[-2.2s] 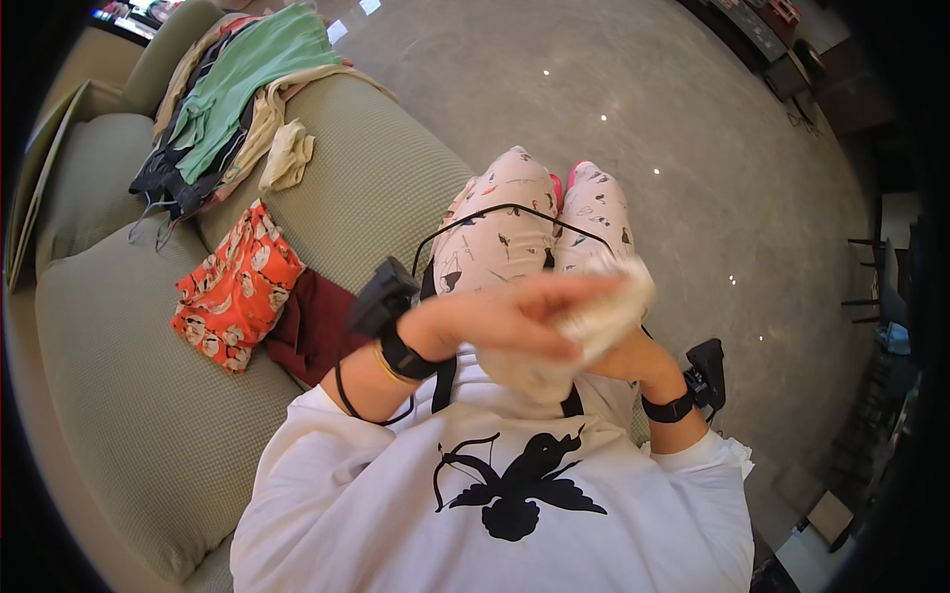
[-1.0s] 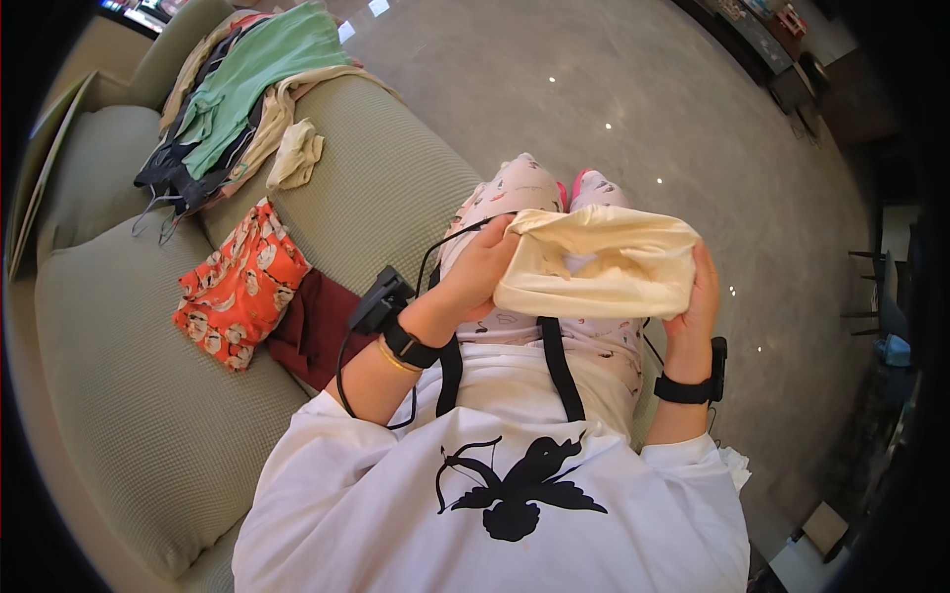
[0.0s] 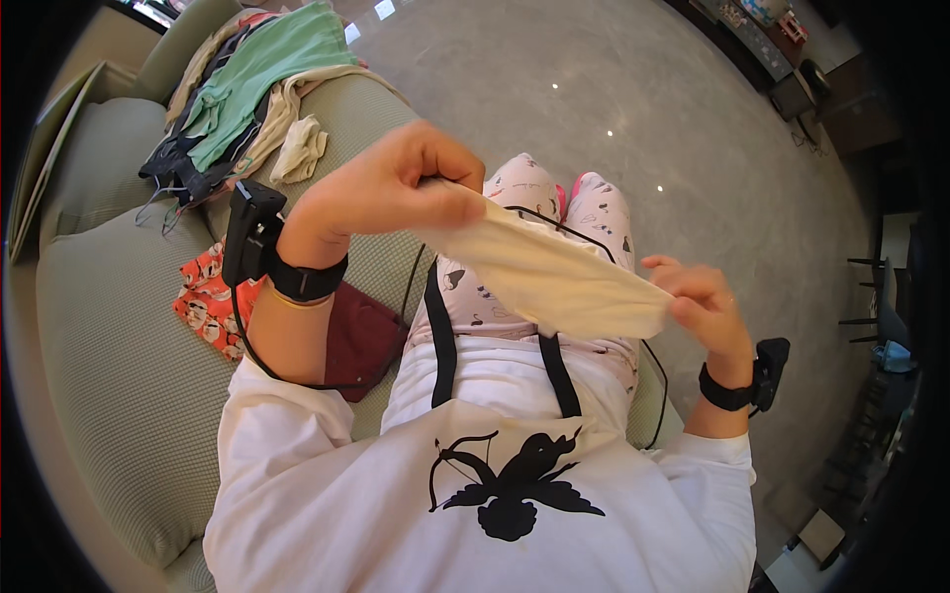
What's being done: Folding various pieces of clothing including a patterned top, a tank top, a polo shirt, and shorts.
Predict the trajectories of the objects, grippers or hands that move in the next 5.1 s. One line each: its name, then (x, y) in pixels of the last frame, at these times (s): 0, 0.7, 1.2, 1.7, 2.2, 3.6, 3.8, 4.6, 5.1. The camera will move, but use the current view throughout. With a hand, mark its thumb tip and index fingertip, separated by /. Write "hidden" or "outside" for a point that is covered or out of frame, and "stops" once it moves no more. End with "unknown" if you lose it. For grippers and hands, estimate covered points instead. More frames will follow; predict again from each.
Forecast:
cream underwear: (552, 274) (572, 238) (532, 250) (520, 267) (528, 171) (490, 249) (495, 250) (483, 254) (477, 255)
left hand: (490, 226)/(482, 223) (440, 231)/(430, 237) (455, 219)/(486, 193) (445, 240)/(521, 225) (493, 110)/(470, 72) (455, 267)/(444, 271) (454, 263)/(445, 266) (446, 291)/(430, 261) (437, 290)/(421, 244)
right hand: (650, 313)/(652, 313) (706, 282)/(713, 289) (669, 178)/(660, 169) (596, 250)/(534, 235) (629, 161)/(636, 120) (515, 260)/(509, 230) (556, 254)/(538, 242) (534, 275)/(540, 259) (502, 320)/(510, 296)

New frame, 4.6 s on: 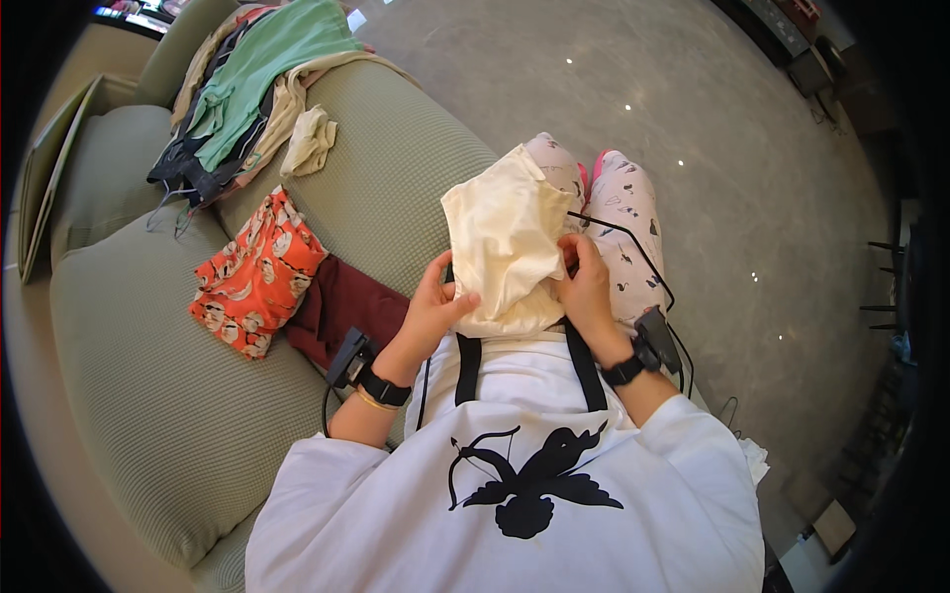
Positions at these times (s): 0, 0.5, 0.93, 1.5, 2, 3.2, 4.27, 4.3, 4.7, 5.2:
cream underwear: (506, 242) (500, 244) (507, 241) (574, 157) (532, 233) (522, 225) (539, 231) (538, 232) (535, 240) (536, 220)
left hand: (468, 282)/(451, 250) (459, 283)/(440, 234) (471, 304)/(485, 238) (477, 207)/(500, 152) (459, 136)/(447, 112) (519, 238)/(511, 229) (528, 271)/(523, 247) (529, 281)/(526, 252) (495, 337)/(513, 302) (490, 247)/(486, 240)
right hand: (560, 262)/(566, 245) (528, 311)/(535, 285) (557, 315)/(554, 248) (704, 196)/(714, 173) (612, 138)/(633, 121) (555, 226)/(542, 206) (606, 212)/(612, 204) (608, 214)/(616, 204) (575, 299)/(579, 274) (559, 289)/(561, 272)

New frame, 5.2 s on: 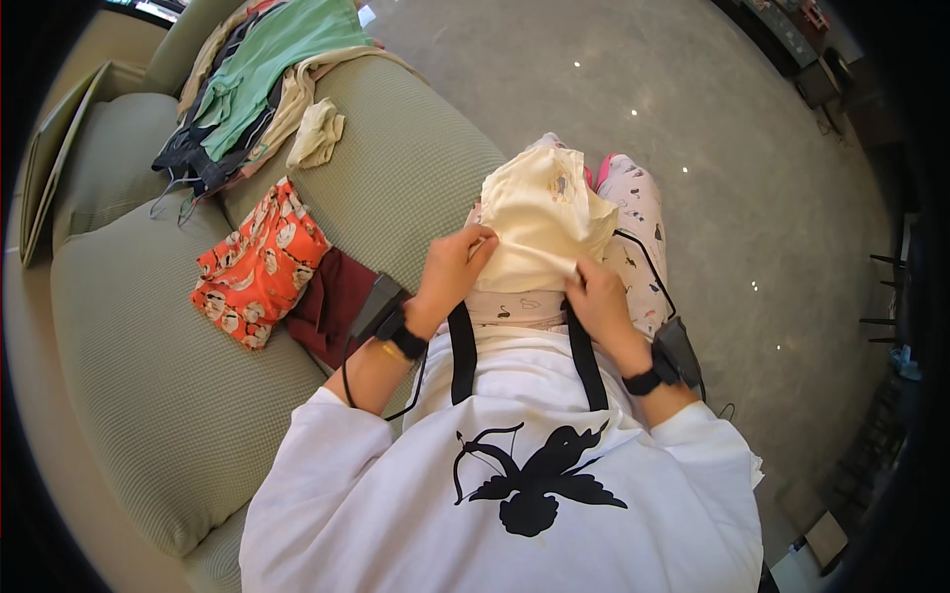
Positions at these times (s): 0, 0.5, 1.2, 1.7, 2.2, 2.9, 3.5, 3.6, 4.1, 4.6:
cream underwear: (540, 219) (536, 220) (546, 233) (484, 253) (504, 229) (295, 127) (297, 142) stops
mint green polo shirt: (273, 62) (273, 62) (273, 62) (273, 62) (273, 62) (273, 62) (270, 64) (272, 64) (257, 15) (650, 187)
left hand: (494, 244)/(491, 237) (509, 166)/(497, 159) (555, 300)/(567, 246) (526, 327)/(525, 298) (532, 282)/(510, 226) (315, 158)/(302, 132) (233, 139)/(228, 159) (235, 136)/(233, 158) (229, 69)/(229, 50) (445, 61)/(449, 19)
right hand: (561, 289)/(564, 272) (568, 159)/(582, 147) (598, 270)/(620, 238) (504, 256)/(491, 236) (545, 229)/(540, 213) (330, 141)/(309, 130) (385, 188)/(370, 160) (384, 188)/(371, 161) (393, 133)/(387, 108) (711, 132)/(713, 102)

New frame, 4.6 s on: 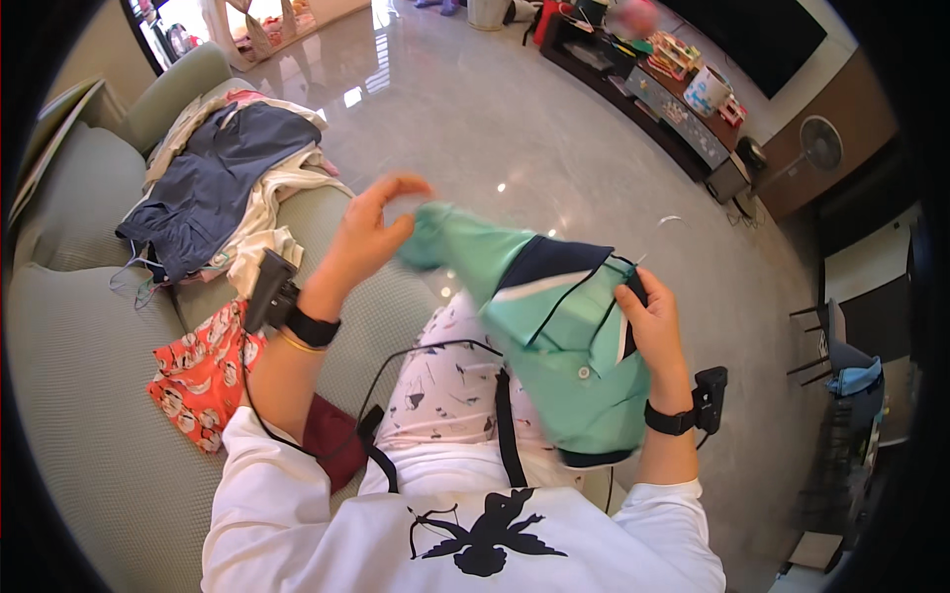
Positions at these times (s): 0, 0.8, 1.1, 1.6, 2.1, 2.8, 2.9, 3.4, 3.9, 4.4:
mint green polo shirt: (561, 326) (563, 332) (554, 329) (570, 357) (559, 343) (497, 296) (503, 295) (528, 318) (556, 330) (573, 386)
dark green wire hanger: (594, 279) (607, 390) (605, 386) (572, 337) (551, 294) hidden outside (629, 580) (648, 539) hidden
left hand: (410, 235)/(417, 198) (504, 251)/(516, 232) (486, 254)/(492, 244) (483, 324)/(498, 317) (521, 319)/(535, 315) (479, 263)/(482, 260) (490, 269)/(494, 265) (523, 303)/(542, 297) (564, 308)/(578, 290) (582, 479)/(617, 452)
right hand: (608, 288)/(613, 260) (623, 380)/(623, 367) (619, 375)/(621, 370) (662, 349)/(659, 357) (641, 321)/(628, 330) outside outside outside (628, 571)/(635, 567) (604, 363)/(584, 339)

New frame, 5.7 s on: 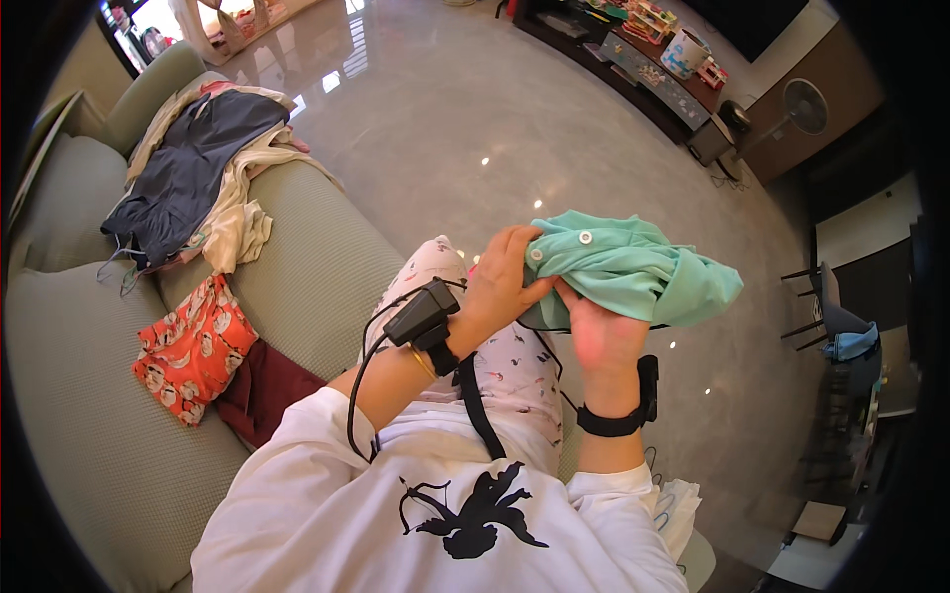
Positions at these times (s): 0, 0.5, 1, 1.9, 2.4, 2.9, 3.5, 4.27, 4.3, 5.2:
mint green polo shirt: (623, 270) (603, 245) (532, 273) (532, 221) (570, 173) (481, 247) (513, 217) (567, 236) (576, 234) (482, 339)
left hand: (545, 277)/(533, 233) (466, 232)/(482, 228) (424, 182)/(517, 192) (471, 83)/(559, 140) (435, 165)/(419, 140) (403, 34)/(540, 75) (506, 77)/(578, 112) (626, 182)/(627, 122) (611, 179)/(611, 114) (458, 330)/(456, 323)
right hand: (648, 265)/(618, 235) (735, 301)/(729, 259) (679, 263)/(641, 238) (580, 206)/(582, 206) (800, 203)/(775, 181) (716, 221)/(681, 191) (570, 217)/(569, 179) (669, 209)/(701, 151) (696, 200)/(723, 149) (492, 289)/(502, 298)

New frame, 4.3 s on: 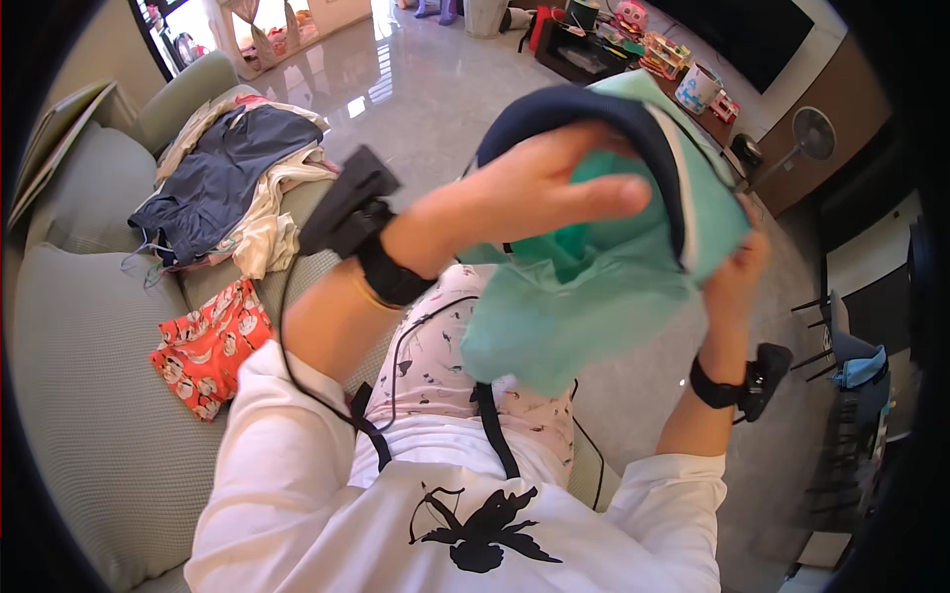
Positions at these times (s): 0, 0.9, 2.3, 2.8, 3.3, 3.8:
mint green polo shirt: (594, 252) (501, 358) (499, 356) (515, 355) (513, 351) (503, 357)
left hand: (623, 201)/(624, 149) (479, 349)/(476, 342) (481, 328)/(479, 322) (485, 328)/(479, 325) (486, 332)/(483, 324) (480, 314)/(476, 305)
right hand: (698, 223)/(721, 177) (512, 312)/(521, 321) (493, 333)/(492, 332) (487, 336)/(494, 335) (491, 333)/(494, 338) (517, 318)/(523, 318)

